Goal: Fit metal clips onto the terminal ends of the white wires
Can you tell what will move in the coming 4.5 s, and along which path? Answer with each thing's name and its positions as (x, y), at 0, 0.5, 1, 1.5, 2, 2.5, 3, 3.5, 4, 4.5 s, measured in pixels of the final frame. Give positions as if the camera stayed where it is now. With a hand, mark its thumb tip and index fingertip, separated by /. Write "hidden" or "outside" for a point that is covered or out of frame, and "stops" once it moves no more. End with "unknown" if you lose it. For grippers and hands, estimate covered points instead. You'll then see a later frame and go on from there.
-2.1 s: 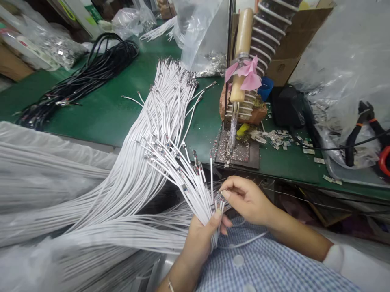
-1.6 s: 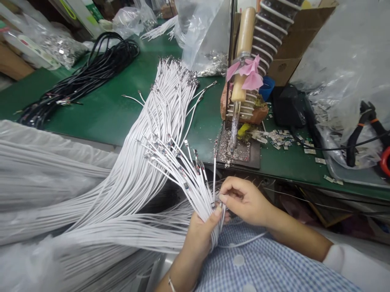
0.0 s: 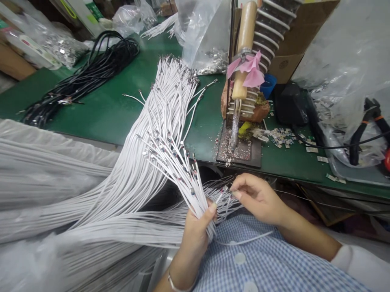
bundle of white wires: (191, 191) (192, 191) (197, 189) (194, 171) (197, 158) (197, 157) (197, 158) (196, 158) (196, 163) (195, 164)
thin solder wire: (296, 197) (295, 197) (296, 197) (306, 197) (309, 194) (308, 193) (309, 195) stops
left hand: (215, 205)/(212, 211) (217, 206)/(214, 210) (220, 202)/(220, 208) (219, 180)/(216, 186) (223, 164)/(219, 169) (222, 165)/(218, 170) (223, 166)/(216, 175) (223, 164)/(217, 173) (223, 170)/(217, 179) (221, 171)/(216, 179)
right hand: (235, 194)/(233, 195) (236, 195)/(230, 195) (238, 200)/(236, 198) (243, 180)/(242, 183) (244, 167)/(244, 170) (243, 167)/(244, 169) (242, 164)/(243, 167) (242, 165)/(242, 167) (242, 174)/(242, 176) (244, 177)/(245, 180)

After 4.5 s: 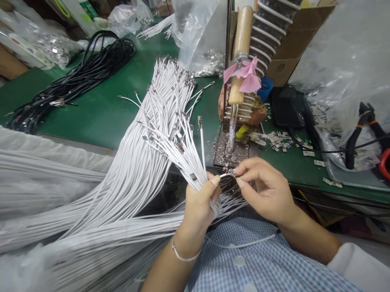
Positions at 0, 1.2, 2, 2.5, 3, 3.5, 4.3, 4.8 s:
bundle of white wires: (192, 170) hidden hidden (184, 211) (192, 206) (193, 207) (190, 211) (189, 212)
thin solder wire: (307, 204) hidden hidden (302, 226) (295, 240) hidden hidden hidden

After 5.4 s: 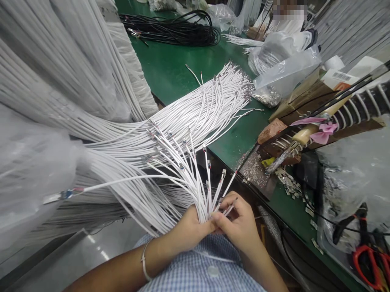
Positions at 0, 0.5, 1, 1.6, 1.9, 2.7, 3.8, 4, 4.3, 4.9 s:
bundle of white wires: (196, 195) (196, 195) (196, 196) (197, 196) (199, 190) (205, 181) (210, 175) (215, 167) (218, 163) (218, 164)
thin solder wire: hidden hidden hidden hidden hidden (306, 261) (261, 198) (265, 191) (267, 186) (267, 185)
left hand: (224, 218)/(225, 204) (218, 215)/(224, 213) (219, 219)/(221, 223) (222, 217)/(223, 225) (225, 211)/(217, 222) (229, 199)/(225, 210) (232, 197)/(222, 208) (236, 187)/(226, 197) (238, 181)/(231, 191) (239, 180)/(233, 190)
right hand: (216, 212)/(224, 213) (231, 206)/(233, 215) (226, 201)/(230, 210) (221, 206)/(227, 214) (250, 219)/(245, 210) (254, 213)/(250, 211) (266, 206)/(267, 208) (267, 201)/(271, 204) (270, 196)/(274, 198) (269, 196)/(273, 197)

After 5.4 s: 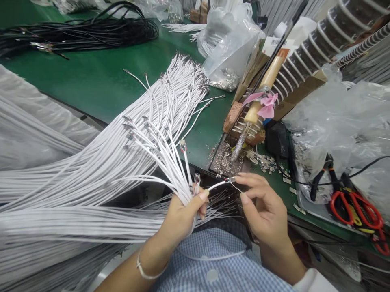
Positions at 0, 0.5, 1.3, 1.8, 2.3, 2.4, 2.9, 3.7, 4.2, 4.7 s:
bundle of white wires: (179, 181) (177, 197) (163, 200) (163, 199) (163, 198) (164, 198) (163, 199) (180, 185) (190, 170) (193, 162)
thin solder wire: (236, 187) (262, 219) (253, 219) (254, 216) (256, 216) (256, 216) (256, 216) (239, 185) (233, 182) (235, 175)
yellow sponge in metal clip: hidden hidden (239, 169) (244, 156) (238, 162) (238, 162) (239, 163) (249, 160) stops
left hand: (205, 193)/(204, 206) (199, 211)/(204, 214) (188, 216)/(188, 222) (188, 216)/(185, 224) (187, 214)/(186, 223) (187, 214)/(186, 224) (188, 215)/(186, 224) (207, 199)/(201, 207) (217, 184)/(212, 189) (222, 175)/(217, 180)
right hand: (243, 199)/(244, 203) (266, 159)/(264, 153) (254, 187)/(253, 178) (260, 172)/(257, 167) (261, 173)/(257, 171) (262, 174)/(257, 172) (261, 174)/(257, 173) (248, 194)/(246, 195) (240, 192)/(239, 195) (242, 187)/(240, 190)

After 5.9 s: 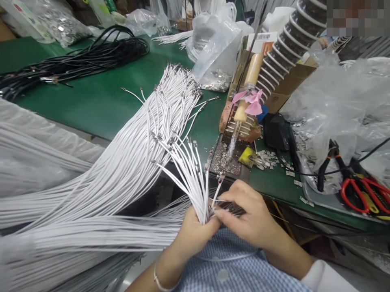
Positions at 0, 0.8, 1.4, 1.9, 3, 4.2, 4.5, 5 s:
bundle of white wires: (198, 197) (198, 203) (197, 203) (196, 204) (194, 199) (197, 172) (198, 162) (201, 156)
thin solder wire: (286, 222) (293, 231) (282, 226) (280, 226) (275, 221) (231, 186) (230, 180) (231, 174)
left hand: (224, 213)/(220, 217) (220, 219)/(224, 220) (219, 217)/(223, 213) (221, 224)/(220, 217) (214, 214)/(213, 223) (217, 188)/(213, 193) (219, 178)/(216, 182) (221, 169)/(219, 176)
right hand: (222, 210)/(220, 205) (235, 200)/(227, 192) (219, 219)/(215, 219) (216, 216)/(219, 219) (220, 205)/(224, 210) (238, 193)/(239, 197) (236, 191)/(234, 190) (235, 185)/(235, 183)

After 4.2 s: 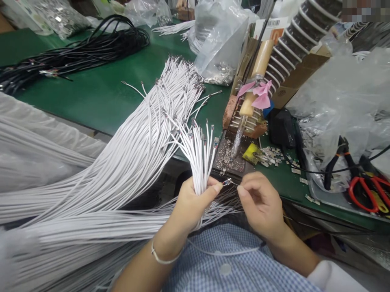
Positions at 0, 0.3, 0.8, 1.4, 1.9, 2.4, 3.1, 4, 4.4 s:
bundle of white wires: (199, 168) (201, 158) (203, 151) (203, 150) (202, 154) (199, 167) (190, 187) (192, 191) (193, 194)
thin solder wire: (235, 183) (233, 176) (235, 171) (234, 169) (233, 173) (234, 186) (283, 221) stops
left hand: (220, 185)/(216, 190) (223, 174)/(219, 179) (224, 166)/(222, 172) (224, 165)/(222, 172) (223, 169)/(221, 175) (219, 181)/(217, 188) (209, 204)/(207, 207) (208, 204)/(207, 209) (210, 209)/(210, 212)
right hand: (242, 190)/(243, 194) (239, 188)/(238, 187) (239, 182)/(239, 180) (239, 181)/(239, 179) (238, 185)/(237, 183) (241, 198)/(239, 197) (229, 204)/(225, 196) (229, 203)/(238, 218) (226, 198)/(223, 204)

